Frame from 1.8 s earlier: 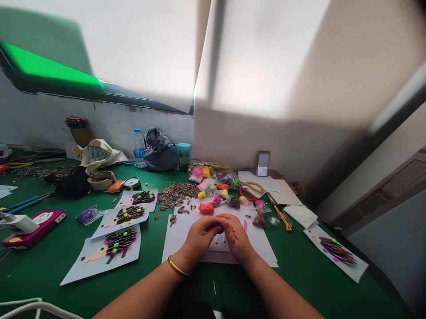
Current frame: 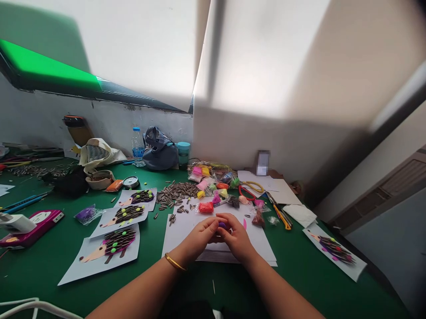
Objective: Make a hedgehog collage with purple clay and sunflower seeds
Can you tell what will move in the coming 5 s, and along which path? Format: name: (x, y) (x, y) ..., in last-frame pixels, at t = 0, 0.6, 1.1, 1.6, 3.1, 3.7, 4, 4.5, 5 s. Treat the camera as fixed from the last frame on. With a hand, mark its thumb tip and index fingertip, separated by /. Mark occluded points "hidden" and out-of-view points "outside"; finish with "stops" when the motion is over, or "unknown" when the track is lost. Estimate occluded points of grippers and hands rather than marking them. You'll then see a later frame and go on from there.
left hand: (220, 221)/(227, 223) (218, 220)/(228, 223) (223, 226)/(224, 222) (226, 234)/(230, 225) (223, 225)/(224, 221) (227, 228)/(229, 223) (226, 228)/(228, 221) (223, 225)/(226, 221) (221, 222)/(224, 219)
right hand: (217, 228)/(217, 216) (218, 227)/(216, 215) (230, 223)/(220, 213) (217, 229)/(216, 214) (224, 224)/(219, 211) (223, 227)/(217, 215) (226, 222)/(218, 213) (227, 221)/(219, 212) (216, 233)/(218, 212)

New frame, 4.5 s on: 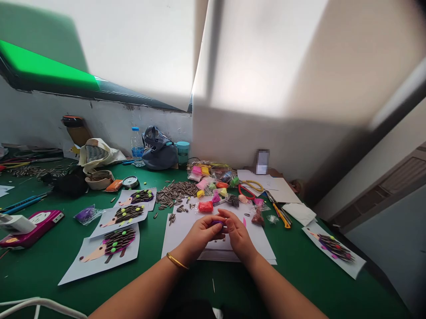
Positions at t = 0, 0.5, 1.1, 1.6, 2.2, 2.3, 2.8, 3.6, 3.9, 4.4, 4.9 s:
purple clay lump: (221, 229) (219, 224) stops
left hand: (223, 224)/(226, 220) (221, 221)/(224, 218) (221, 221)/(227, 219) (221, 220)/(221, 220) (224, 226)/(226, 219) (222, 223)/(224, 216) (218, 218)/(225, 217) (220, 221)/(226, 219) (218, 219)/(226, 219) (219, 220)/(225, 215) (209, 209)/(225, 213)
right hand: (226, 220)/(219, 211) (216, 232)/(217, 211) (225, 220)/(219, 212) (221, 225)/(217, 211) (226, 219)/(220, 211) (228, 219)/(220, 210) (217, 227)/(218, 211) (219, 225)/(218, 210) (219, 226)/(219, 210) (217, 228)/(219, 212) (216, 230)/(220, 210)

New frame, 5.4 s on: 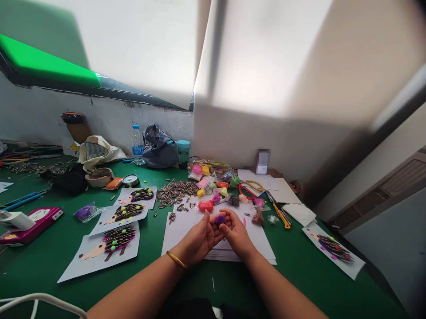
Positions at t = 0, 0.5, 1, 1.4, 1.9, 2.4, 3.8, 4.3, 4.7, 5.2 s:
purple clay lump: (220, 220) (222, 219) (220, 224) (219, 223) (219, 219) (226, 231) hidden hidden hidden (217, 226)
left hand: (209, 210)/(228, 213) (208, 210)/(228, 213) (214, 213)/(226, 219) (213, 213)/(224, 215) (212, 212)/(226, 217) (226, 225)/(232, 226) unknown
right hand: (219, 225)/(220, 212) (223, 221)/(220, 210) (225, 221)/(219, 215) (216, 231)/(219, 209) (222, 222)/(219, 213) (234, 214)/(227, 201) (200, 254)/(190, 215) unknown

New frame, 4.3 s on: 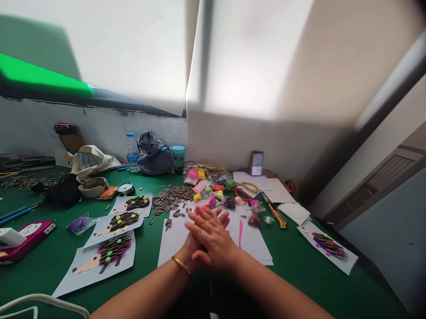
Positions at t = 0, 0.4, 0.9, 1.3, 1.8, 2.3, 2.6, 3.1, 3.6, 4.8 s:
purple clay lump: hidden hidden (213, 230) (218, 225) (216, 225) (214, 223) (216, 223) (217, 224) (216, 224) (202, 216)

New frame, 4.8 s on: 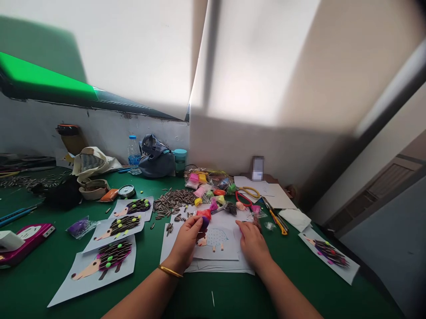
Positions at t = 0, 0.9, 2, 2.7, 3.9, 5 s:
purple clay lump: (204, 222) (215, 230) (217, 235) stops
left hand: (204, 218)/(205, 218) (213, 228)/(213, 225) (217, 236)/(219, 229) (214, 232)/(216, 227) (217, 235)/(220, 228) (218, 237)/(219, 228)
right hand: (246, 236)/(237, 222) (211, 234)/(209, 233) (216, 238)/(213, 239) (215, 239)/(212, 239) (217, 239)/(214, 238) (218, 240)/(215, 241)

